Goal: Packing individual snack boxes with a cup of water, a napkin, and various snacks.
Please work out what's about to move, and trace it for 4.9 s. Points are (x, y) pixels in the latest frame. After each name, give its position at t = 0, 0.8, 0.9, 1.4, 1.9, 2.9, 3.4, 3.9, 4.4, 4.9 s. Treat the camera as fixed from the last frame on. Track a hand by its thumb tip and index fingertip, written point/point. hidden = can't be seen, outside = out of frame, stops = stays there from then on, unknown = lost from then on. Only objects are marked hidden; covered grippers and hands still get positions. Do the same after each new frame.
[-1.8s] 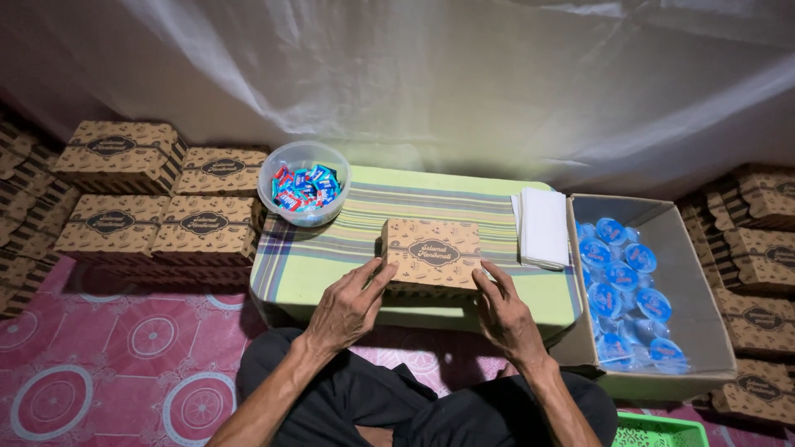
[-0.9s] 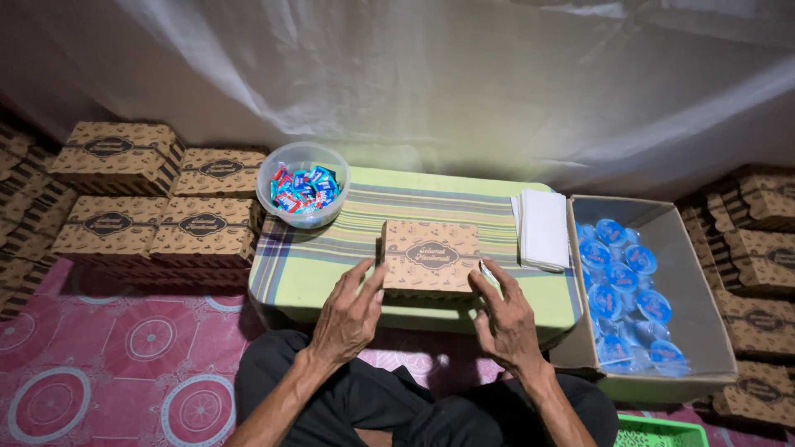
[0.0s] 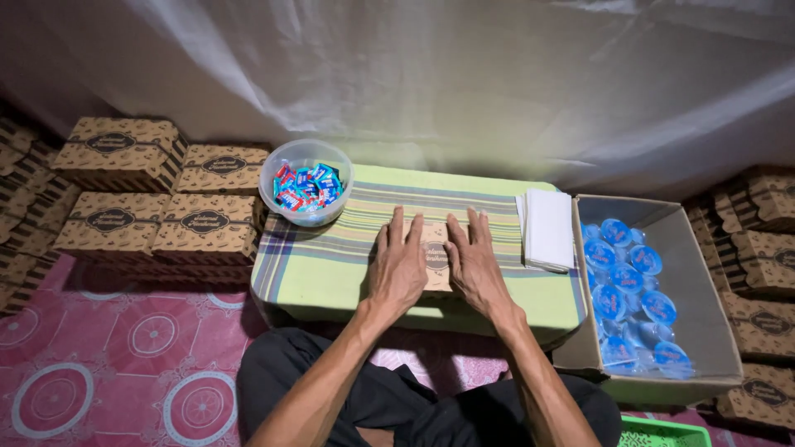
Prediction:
brown printed snack box: (434, 256) (435, 258) (435, 257) (434, 258) (433, 256) (396, 283) (394, 280) (394, 281) (354, 306) (216, 294)
left hand: (416, 245)/(419, 215) (411, 253)/(415, 229) (431, 276)/(419, 240) (417, 290)/(414, 250) (388, 289)/(406, 259) (344, 334)/(337, 303) (370, 316)/(356, 329) (377, 309)/(364, 323) (333, 339)/(336, 336) (192, 333)/(206, 327)
right hand: (445, 242)/(447, 216) (459, 261)/(458, 238) (447, 274)/(457, 244) (446, 295)/(458, 251) (470, 296)/(467, 260) (421, 335)/(442, 290) (442, 333)/(454, 291) (460, 322)/(477, 284) (459, 369)/(458, 363) (402, 279)/(417, 236)

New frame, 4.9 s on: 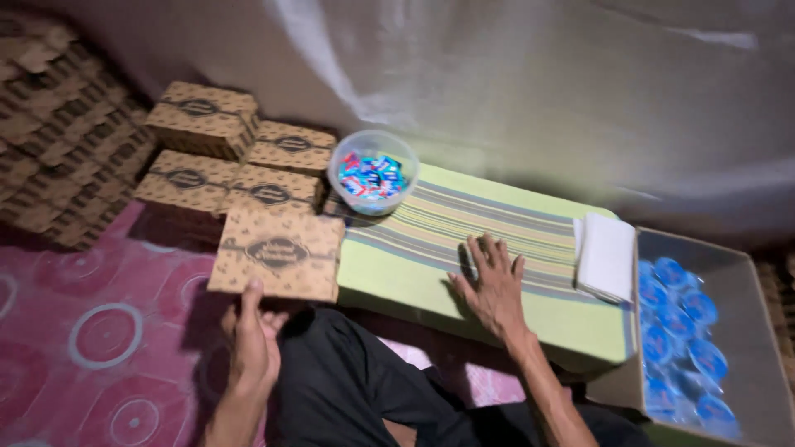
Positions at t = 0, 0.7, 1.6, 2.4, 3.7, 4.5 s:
brown printed snack box: (277, 255) (269, 164) (283, 136) (282, 134) (287, 121) (302, 127)
left hand: (252, 286)/(262, 283) (245, 168)/(236, 195) (261, 133)/(260, 167) (258, 133)/(254, 156) (318, 162)/(304, 135) (450, 268)/(451, 239)
right hand: (451, 277)/(471, 237) (447, 264)/(466, 230) (450, 264)/(467, 231) stops

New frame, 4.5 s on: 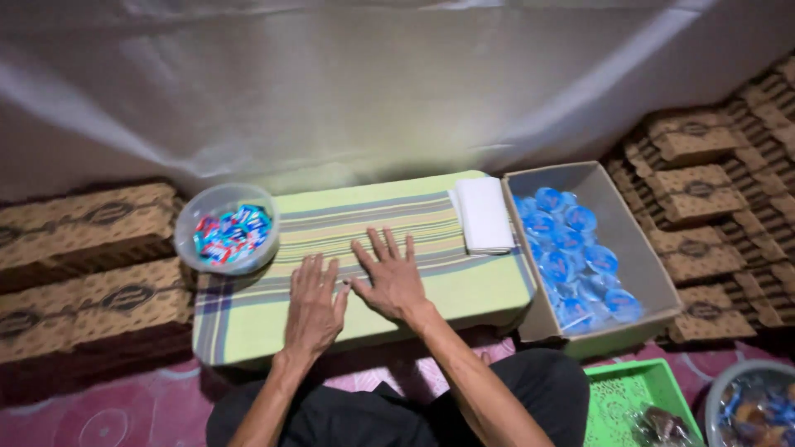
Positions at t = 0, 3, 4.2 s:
brown printed snack box: (691, 135) (719, 133) (727, 133)
right hand: (347, 282)/(354, 245) (684, 144)/(686, 161) (692, 151)/(687, 164)

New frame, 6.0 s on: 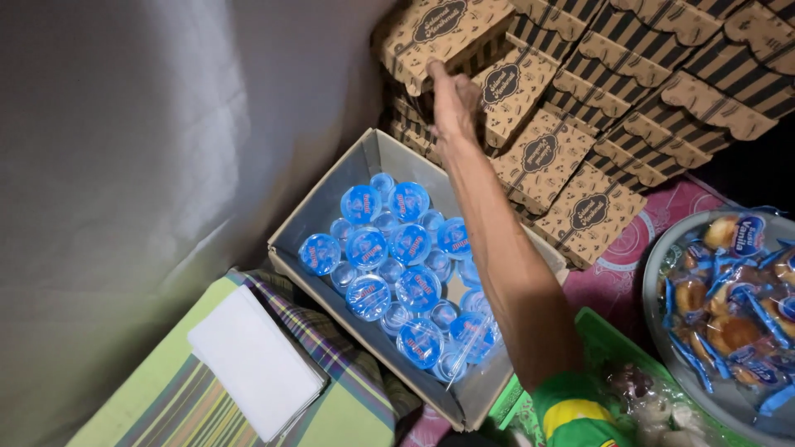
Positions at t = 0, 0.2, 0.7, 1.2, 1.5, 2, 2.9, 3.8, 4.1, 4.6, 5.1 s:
brown printed snack box: (442, 31) (441, 33) (428, 88) (249, 386) outside outside outside outside outside outside outside
right hand: (432, 61)/(442, 90) (437, 64)/(442, 89) (431, 153)/(430, 164) outside outside outside outside outside outside outside outside

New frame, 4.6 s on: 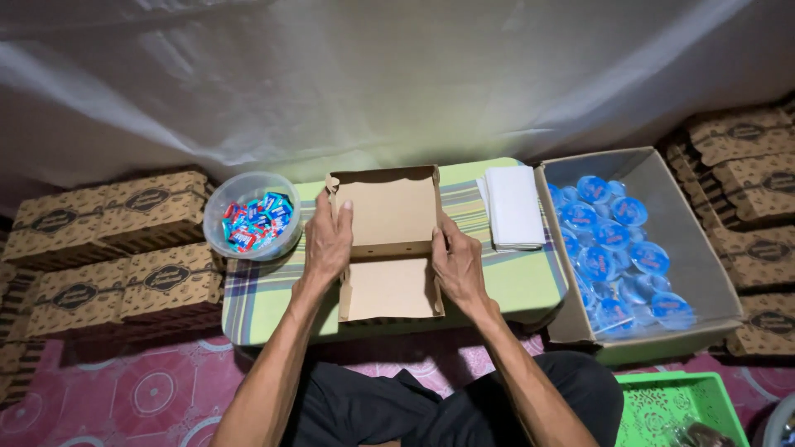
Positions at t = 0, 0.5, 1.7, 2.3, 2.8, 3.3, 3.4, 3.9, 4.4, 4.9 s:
white paper napkin: (514, 205) (514, 205) (514, 205) (514, 205) (514, 205) (512, 205) (512, 206) (513, 207) (549, 187) (527, 253)
left hand: (345, 202)/(335, 187) (329, 185)/(332, 193) (331, 180)/(335, 189) (341, 194)/(328, 181) (320, 243)/(330, 231) (327, 248)/(335, 235) (327, 248)/(334, 236) (324, 248)/(332, 235) (321, 248)/(330, 234) (369, 298)/(388, 285)
right hand: (439, 230)/(433, 219) (438, 228)/(431, 220) (442, 168)/(438, 175) (446, 195)/(451, 184) (507, 241)/(515, 234) (507, 243)/(513, 242) (509, 243)/(512, 242) (514, 243)/(515, 238) (577, 221)/(581, 218) (584, 285)/(570, 254)

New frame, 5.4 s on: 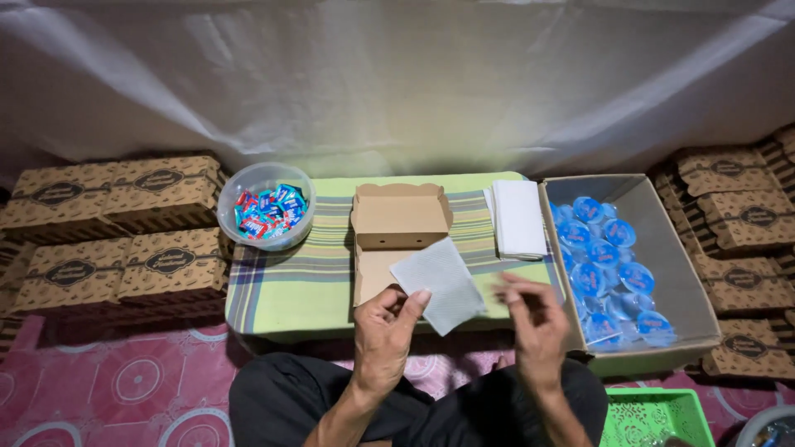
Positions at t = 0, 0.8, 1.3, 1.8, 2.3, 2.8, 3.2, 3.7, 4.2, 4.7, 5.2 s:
white paper napkin: (439, 286) (422, 330) (425, 329) (431, 326) (430, 314) (438, 306) (423, 330) (412, 329) (421, 337) (407, 348) (399, 263)
left hand: (424, 299)/(429, 304) (431, 321)/(422, 317) (405, 317)/(407, 343) (388, 320)/(398, 321) (382, 323)/(395, 315) (385, 326)/(389, 318) (354, 310)/(411, 304) (371, 323)/(398, 306) (383, 334)/(399, 318) (373, 343)/(372, 336) (371, 262)/(364, 267)
right hand: (510, 300)/(512, 293) (416, 363)/(443, 308) (419, 368)/(439, 309) (475, 320)/(470, 306) (479, 315)/(473, 303) (482, 319)/(481, 299) (432, 370)/(429, 354) (473, 369)/(491, 325) (455, 347)/(449, 329) (437, 349)/(437, 340) (424, 258)/(434, 268)

